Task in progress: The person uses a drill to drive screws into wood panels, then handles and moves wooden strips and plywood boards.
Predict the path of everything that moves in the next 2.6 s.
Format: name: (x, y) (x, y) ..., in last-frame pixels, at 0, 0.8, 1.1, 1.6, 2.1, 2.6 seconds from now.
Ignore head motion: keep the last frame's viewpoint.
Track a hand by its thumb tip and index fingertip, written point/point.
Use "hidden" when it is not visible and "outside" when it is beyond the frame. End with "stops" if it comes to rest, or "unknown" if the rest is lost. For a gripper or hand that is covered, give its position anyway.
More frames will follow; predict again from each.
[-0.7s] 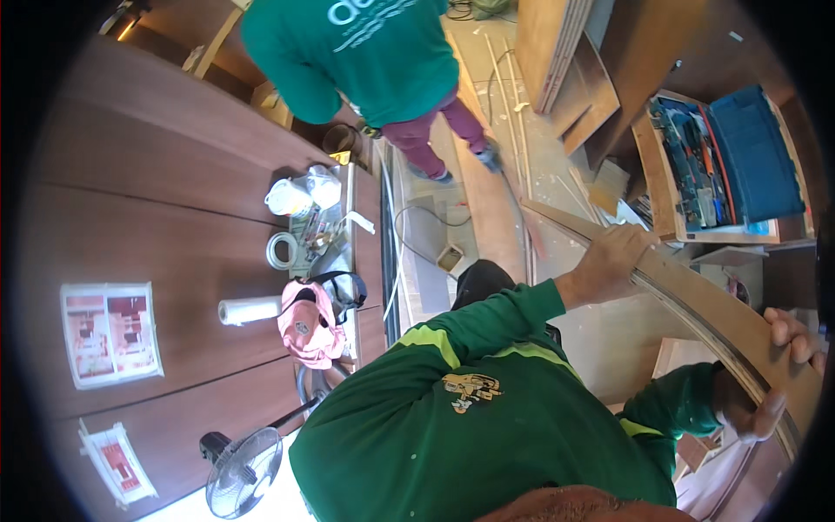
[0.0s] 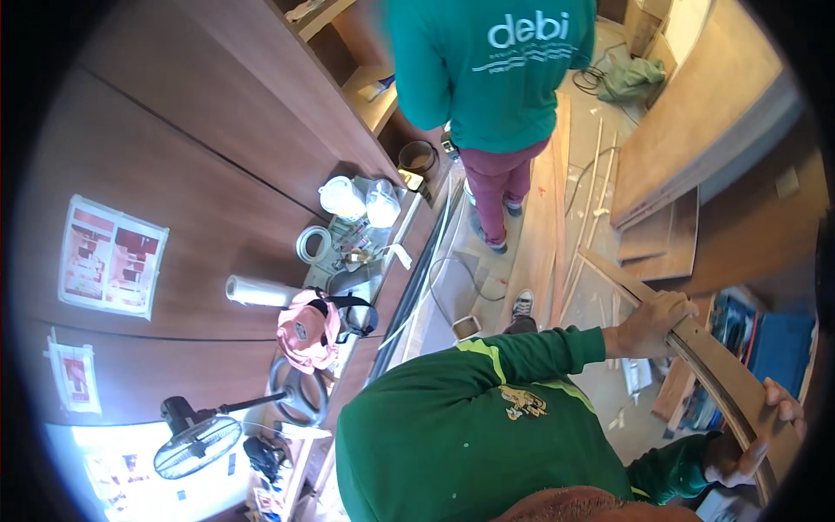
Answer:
bundle of long plywood strips: (707, 355) (708, 178) (708, 148) (742, 141) (726, 105) (677, 43)
left hand: (683, 346)/(692, 314) (685, 198)/(678, 163) (676, 178)/(666, 143) (709, 161)/(707, 131) (700, 132)/(698, 102) (664, 70)/(661, 50)
right hand: (761, 448)/(790, 401) (771, 179)/(784, 153) (739, 127)/(754, 98) (774, 127)/(787, 111) (753, 89)/(764, 80) (690, 23)/(703, 13)

